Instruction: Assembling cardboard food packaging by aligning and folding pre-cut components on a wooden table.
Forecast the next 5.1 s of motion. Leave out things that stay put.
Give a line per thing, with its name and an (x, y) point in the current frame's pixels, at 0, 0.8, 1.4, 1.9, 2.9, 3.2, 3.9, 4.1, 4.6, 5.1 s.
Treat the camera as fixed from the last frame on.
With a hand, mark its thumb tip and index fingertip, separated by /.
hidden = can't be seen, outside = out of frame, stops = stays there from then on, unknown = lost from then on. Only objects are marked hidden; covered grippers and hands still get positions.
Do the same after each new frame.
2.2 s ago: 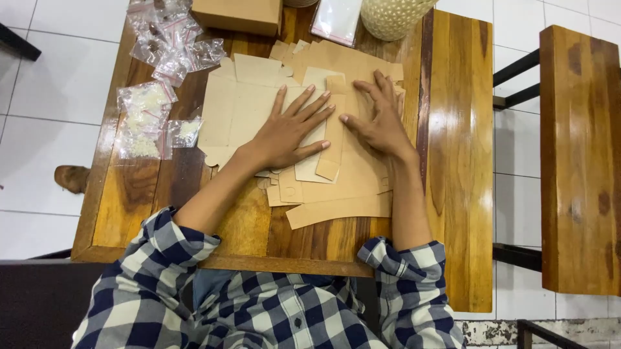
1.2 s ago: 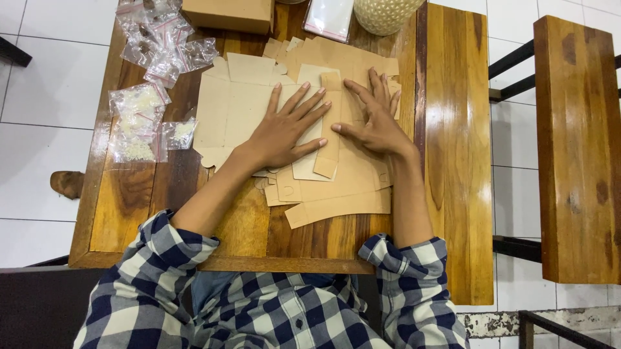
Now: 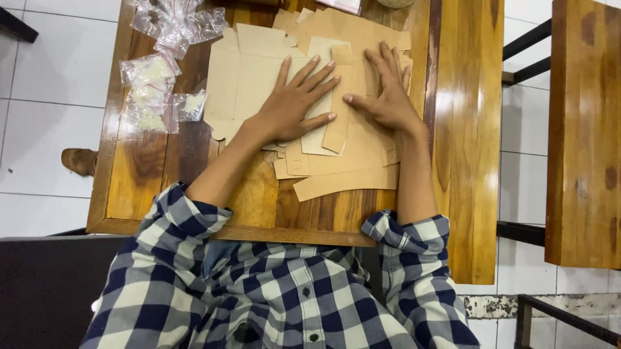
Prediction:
right hand: (344, 99)/(362, 52) (340, 116)/(361, 57) (346, 77)/(360, 60) (346, 77)/(360, 61) (339, 138)/(358, 59) (338, 118)/(358, 61) (349, 73)/(364, 66) (348, 81)/(365, 65) (342, 105)/(361, 63) (340, 139)/(363, 58)

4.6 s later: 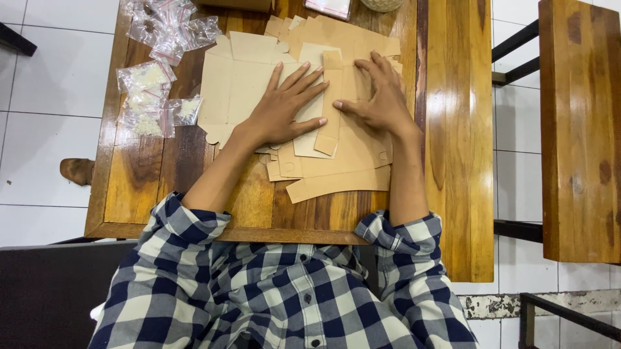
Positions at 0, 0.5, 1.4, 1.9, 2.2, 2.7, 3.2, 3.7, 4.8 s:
right hand: (335, 104)/(353, 63) (334, 137)/(355, 58) (340, 73)/(351, 61) (334, 86)/(349, 60) (331, 105)/(349, 59) (334, 131)/(355, 57) (332, 83)/(351, 60) (338, 78)/(355, 61) (335, 99)/(351, 62)

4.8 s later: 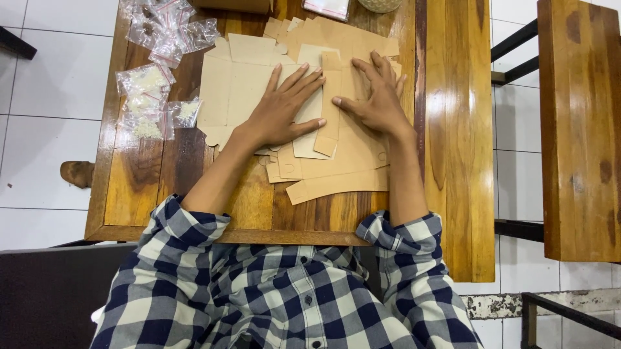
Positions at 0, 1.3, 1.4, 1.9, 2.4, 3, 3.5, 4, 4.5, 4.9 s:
flat die-cut cardboard box blank: (270, 94) (295, 92) (304, 89) (318, 34) (290, 70) (281, 93) (273, 92) stops
left hand: (326, 123)/(325, 78) (306, 95)/(303, 51) (288, 82)/(291, 58) (192, 22)/(217, 57) (214, 41)/(219, 50) (286, 85)/(285, 61) (331, 119)/(330, 77) (320, 119)/(331, 90) stops
right hand: (334, 101)/(350, 63) (376, 76)/(371, 75) (369, 77)/(383, 66) (408, 50)/(416, 57) (357, 89)/(369, 83) (342, 117)/(341, 108) (338, 94)/(335, 78) (330, 131)/(345, 58) (332, 94)/(343, 58) (338, 72)/(349, 53)

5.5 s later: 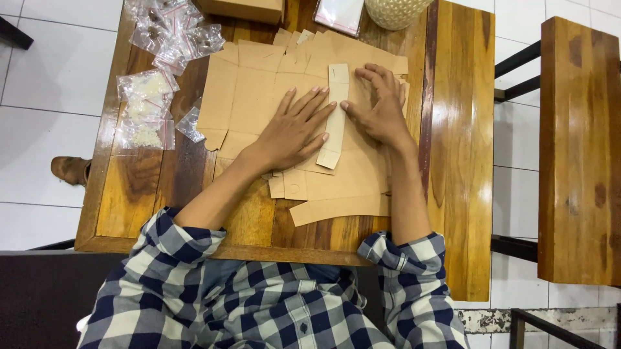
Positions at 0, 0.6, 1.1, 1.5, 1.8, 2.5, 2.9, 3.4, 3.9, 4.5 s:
right hand: (342, 102)/(354, 72) (338, 149)/(356, 70) (341, 115)/(355, 73) (345, 88)/(356, 75) (346, 87)/(356, 74) (337, 152)/(354, 72) (333, 136)/(350, 75) (342, 97)/(356, 75) (344, 94)/(357, 74) (334, 151)/(352, 75)

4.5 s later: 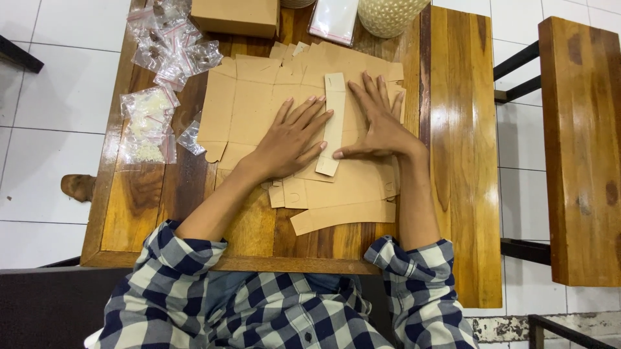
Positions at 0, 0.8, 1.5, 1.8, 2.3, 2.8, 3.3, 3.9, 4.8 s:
right hand: (332, 159)/(347, 84) (342, 99)/(353, 86) (334, 139)/(349, 85) (332, 157)/(347, 84) (337, 122)/(349, 85) (343, 96)/(353, 87) (339, 127)/(350, 86) (329, 160)/(347, 85) (343, 99)/(350, 86)

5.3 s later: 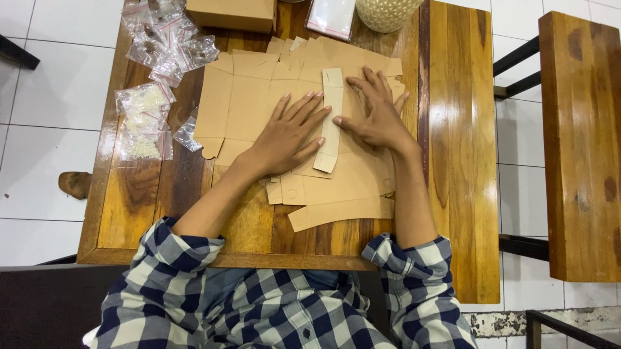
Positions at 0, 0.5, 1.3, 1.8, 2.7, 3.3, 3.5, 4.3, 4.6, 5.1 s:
flat die-cut cardboard box blank: (272, 109) (272, 108) (271, 108) (272, 108) (286, 97) (304, 42) (306, 57) (303, 89) (304, 95) (306, 91)
left hand: (325, 142)/(330, 112) (324, 141)/(330, 112) (324, 141)/(330, 111) (325, 139)/(323, 93) (305, 115)/(308, 89) (194, 50)/(224, 56) (244, 97)/(239, 78) (255, 70)/(240, 41) (259, 72)/(234, 33) (257, 70)/(248, 47)
right hand: (334, 122)/(346, 80) (329, 156)/(345, 80) (339, 99)/(346, 79) (339, 109)/(340, 73) (365, 99)/(367, 97) (386, 83)/(392, 80) (371, 101)/(377, 99) (386, 140)/(392, 129) (392, 138)/(406, 124) (356, 164)/(357, 155)

